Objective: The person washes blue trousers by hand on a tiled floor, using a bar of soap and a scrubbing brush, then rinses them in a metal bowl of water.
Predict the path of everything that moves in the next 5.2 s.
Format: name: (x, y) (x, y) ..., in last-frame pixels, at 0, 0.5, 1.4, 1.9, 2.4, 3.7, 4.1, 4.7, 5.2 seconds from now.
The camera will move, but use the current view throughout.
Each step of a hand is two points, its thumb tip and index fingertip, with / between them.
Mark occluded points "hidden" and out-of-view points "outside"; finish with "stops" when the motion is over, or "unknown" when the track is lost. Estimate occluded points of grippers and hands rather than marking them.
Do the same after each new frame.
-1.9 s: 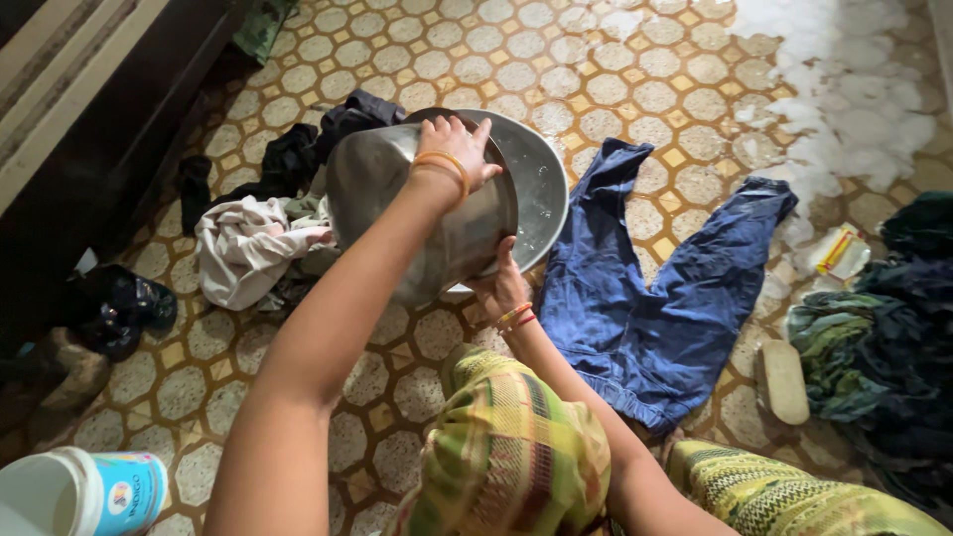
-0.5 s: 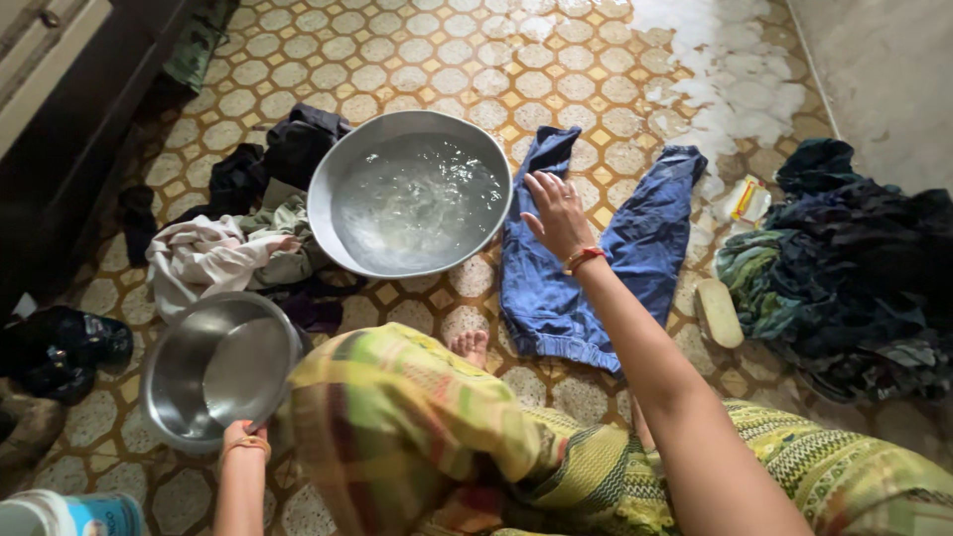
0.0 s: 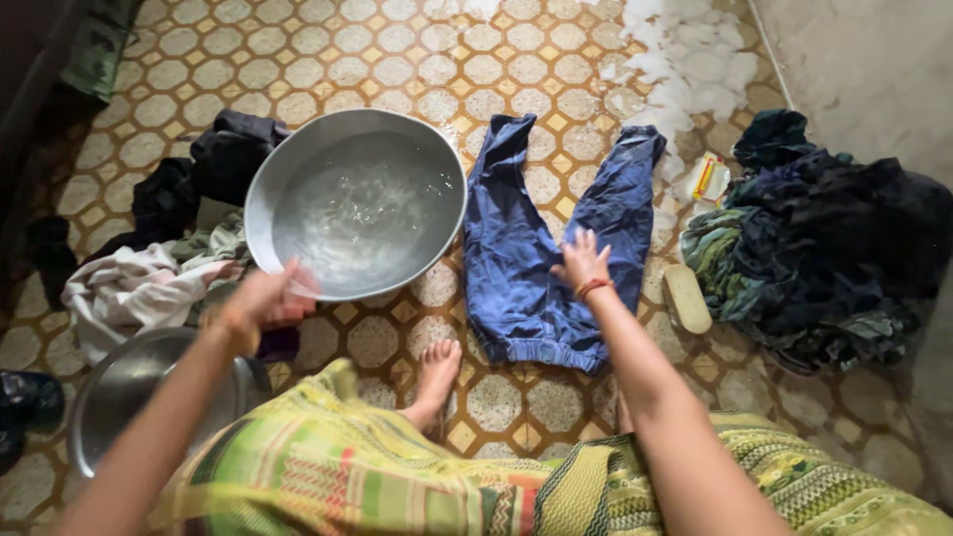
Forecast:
left hand: (290, 265)/(309, 278) (392, 193)/(375, 211) (360, 201)/(363, 201) (546, 274)/(551, 285) (482, 167)/(477, 161) (474, 193)/(475, 194) (448, 219)/(457, 238) (380, 244)/(384, 248) (523, 247)/(531, 243)
right hand: (553, 272)/(564, 245) (528, 301)/(541, 271) (530, 296)/(541, 267) (536, 293)/(545, 268) (581, 263)/(605, 243) (578, 272)/(602, 252) (573, 269)/(600, 251) (479, 307)/(482, 283) (565, 288)/(592, 269)

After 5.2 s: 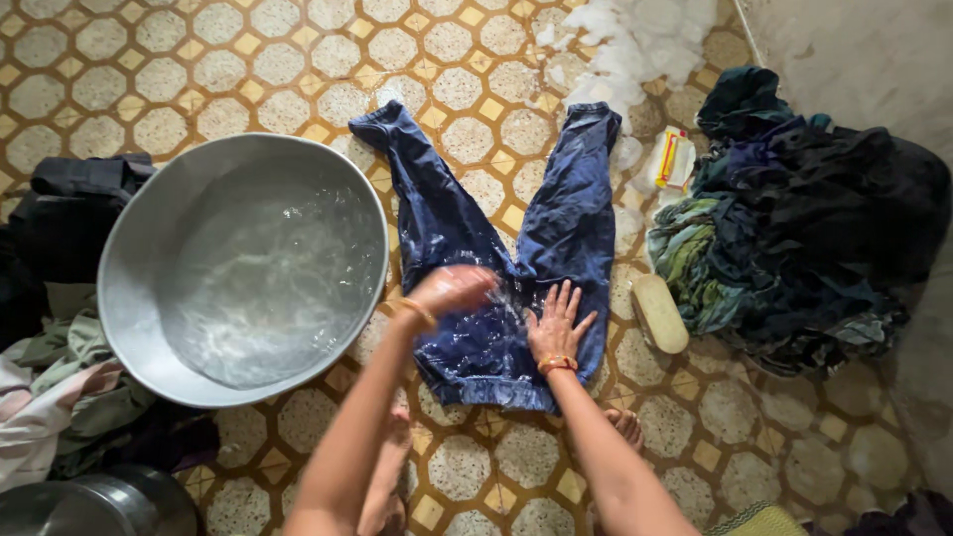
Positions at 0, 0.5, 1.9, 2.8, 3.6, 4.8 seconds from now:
yellow soap bar: hidden hidden hidden (478, 309) (470, 280) (550, 304)
left hand: (470, 280)/(479, 273) (355, 249)/(375, 265) (385, 270)/(368, 298) (460, 318)/(440, 294) (446, 317)/(424, 289) (440, 315)/(424, 293)
right hand: (527, 310)/(555, 284) (532, 309)/(560, 286) (531, 312)/(557, 290) (536, 309)/(555, 288) (463, 290)/(466, 275) (552, 321)/(527, 318)

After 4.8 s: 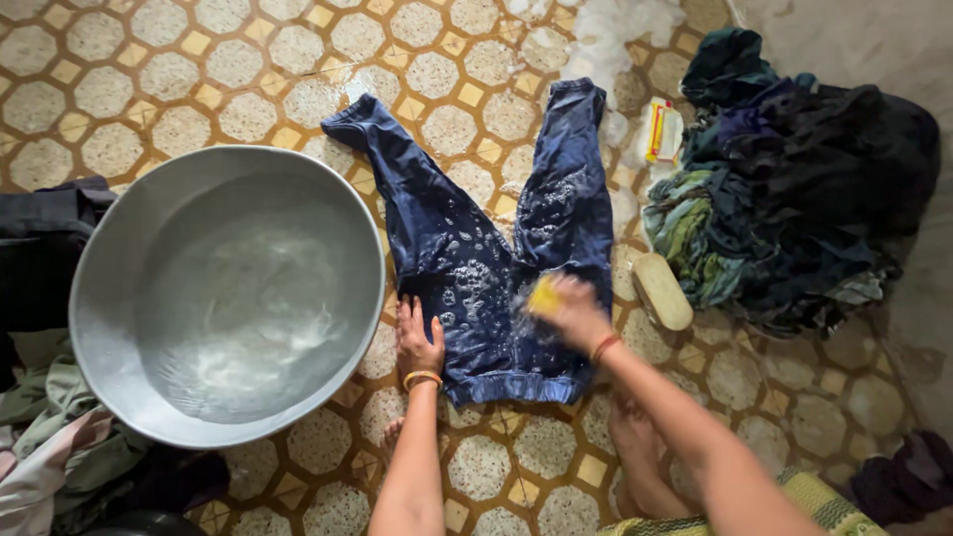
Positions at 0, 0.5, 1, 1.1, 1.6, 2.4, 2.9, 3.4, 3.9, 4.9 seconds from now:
blue trousers: (503, 268) (503, 268) (503, 268) (504, 261) (490, 316) (498, 306) (500, 307) (500, 307) (500, 307) (503, 327)
yellow soap bar: (546, 296) (597, 267) (575, 237) (573, 241) (532, 334) (613, 130) (565, 150) (537, 233) (535, 234) (513, 243)
left hand: (435, 318)/(415, 297) (433, 318)/(416, 295) (522, 383)/(537, 351) (526, 379)/(546, 360) (550, 441)/(524, 421) (522, 272)/(513, 269) (569, 299)/(570, 271) (364, 201)/(371, 201) (463, 214)/(479, 221) (546, 385)/(524, 386)
right hand: (551, 314)/(525, 314) (591, 292)/(562, 278) (562, 251)/(570, 225) (559, 251)/(570, 224) (540, 339)/(528, 318) (594, 136)/(603, 126) (546, 151)/(557, 126) (516, 247)/(526, 211) (519, 249)/(528, 215) (521, 253)/(508, 235)

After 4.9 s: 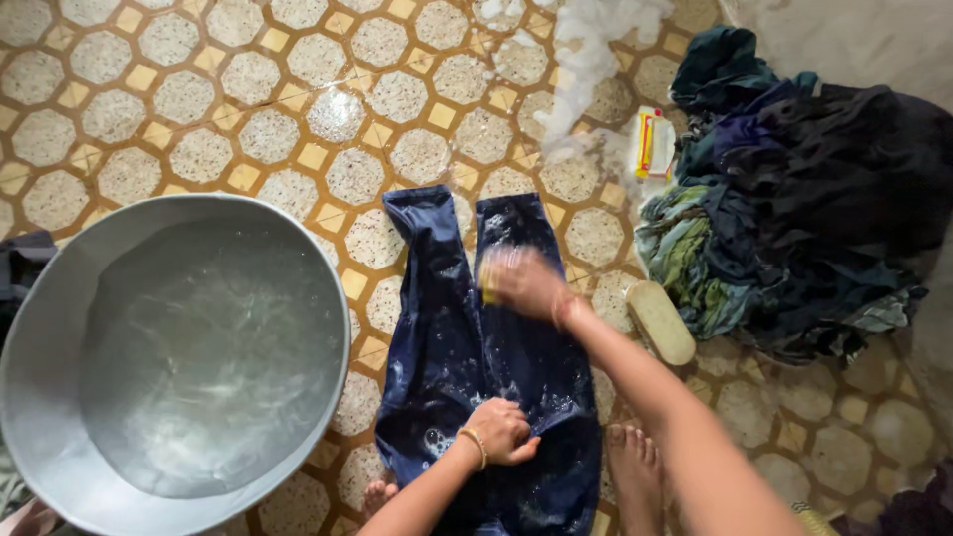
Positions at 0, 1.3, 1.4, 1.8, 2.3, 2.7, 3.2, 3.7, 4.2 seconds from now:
blue trousers: (485, 380) (477, 387) (477, 387) (477, 387) (477, 387) (477, 387) (482, 389) (470, 383) (485, 407)
yellow soap bar: (493, 286) (499, 310) (499, 311) (490, 295) (448, 239) (417, 283) (428, 248) (424, 248) (423, 315)
left hand: (534, 442)/(512, 442) (306, 195)/(300, 184) (230, 243)/(226, 241) (316, 270)/(340, 280) (446, 323)/(412, 300) (484, 393)/(462, 365) (423, 315)/(417, 310) (424, 309)/(420, 310) (474, 388)/(462, 392)
right hand: (502, 297)/(487, 280) (494, 327)/(495, 299) (495, 327)/(495, 299) (479, 316)/(475, 294) (437, 256)/(435, 233) (418, 309)/(411, 262) (435, 261)/(425, 238) (428, 266)/(428, 234) (419, 340)/(405, 317)

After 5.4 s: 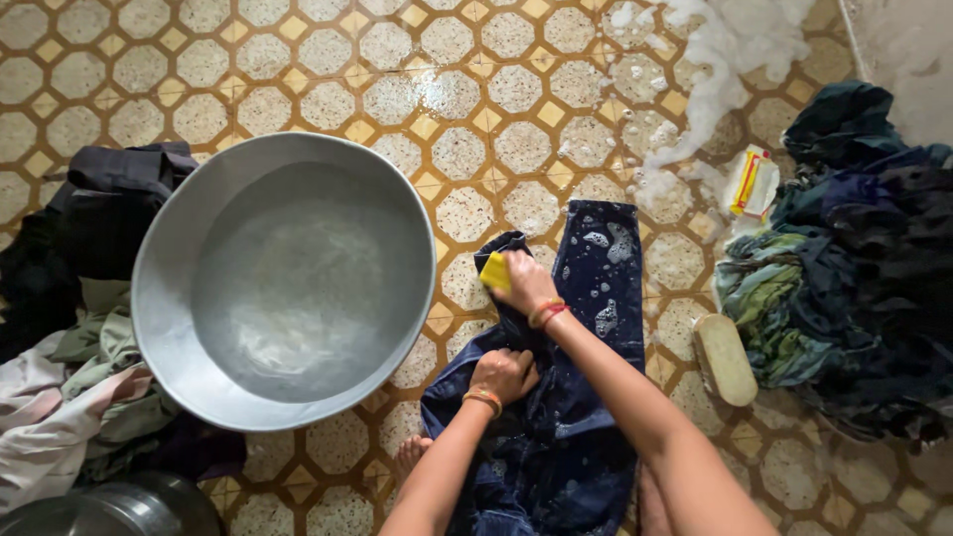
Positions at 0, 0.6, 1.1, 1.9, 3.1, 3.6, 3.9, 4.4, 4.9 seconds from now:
blue trousers: (545, 390) (540, 390) (546, 379) (546, 385) (554, 365) (547, 367) (547, 367) (547, 367) (556, 347)
yellow soap bar: (497, 272) (504, 267) (602, 283) (652, 298) (565, 299) (579, 327) (690, 275) (765, 341) (765, 341)
left hand: (535, 366)/(523, 366) (523, 352)/(515, 354) (517, 261)/(508, 247) (585, 356)/(596, 335) (505, 229)/(491, 202) (546, 299)/(521, 266) (545, 299)/(520, 266) (555, 318)/(526, 281) (526, 216)/(501, 182)
right hand: (492, 282)/(507, 256) (499, 280)/(489, 254) (584, 283)/(606, 263) (633, 302)/(652, 282) (566, 308)/(565, 281) (572, 338)/(569, 313) (669, 286)/(679, 272) (592, 319)/(606, 288) (581, 212)/(613, 179)

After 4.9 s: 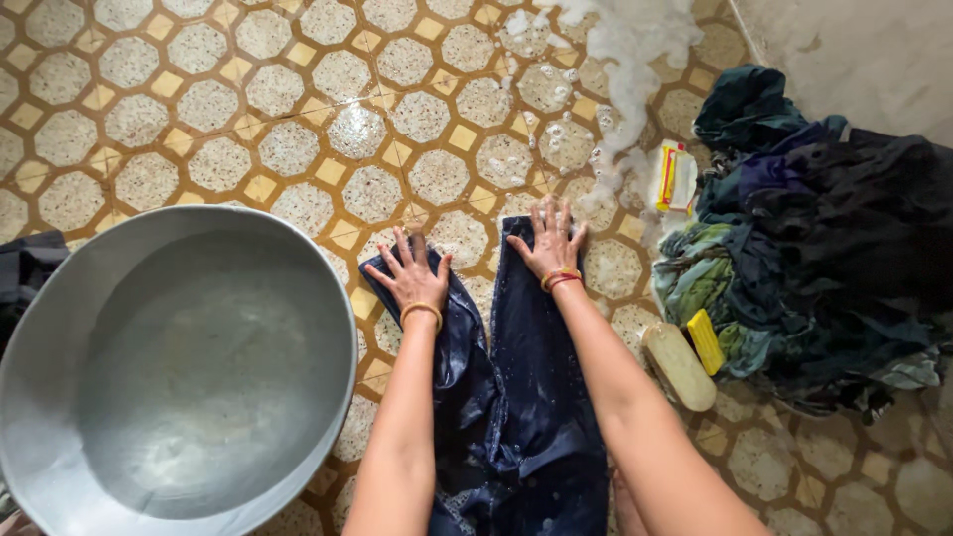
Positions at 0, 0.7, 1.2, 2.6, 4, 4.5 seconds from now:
blue trousers: (506, 390) (491, 442) (505, 168) (471, 282) stops
beige scrubbing brush: (679, 366) (679, 366) (679, 366) (679, 366) (522, 357) (527, 305)
left hand: (451, 258)/(419, 227) (449, 230)/(427, 227) outside/(344, 11) (379, 322)/(357, 311) (538, 503)/(554, 451) (544, 514)/(555, 453)
right hand: (508, 243)/(533, 204) (540, 231)/(565, 225) unknown

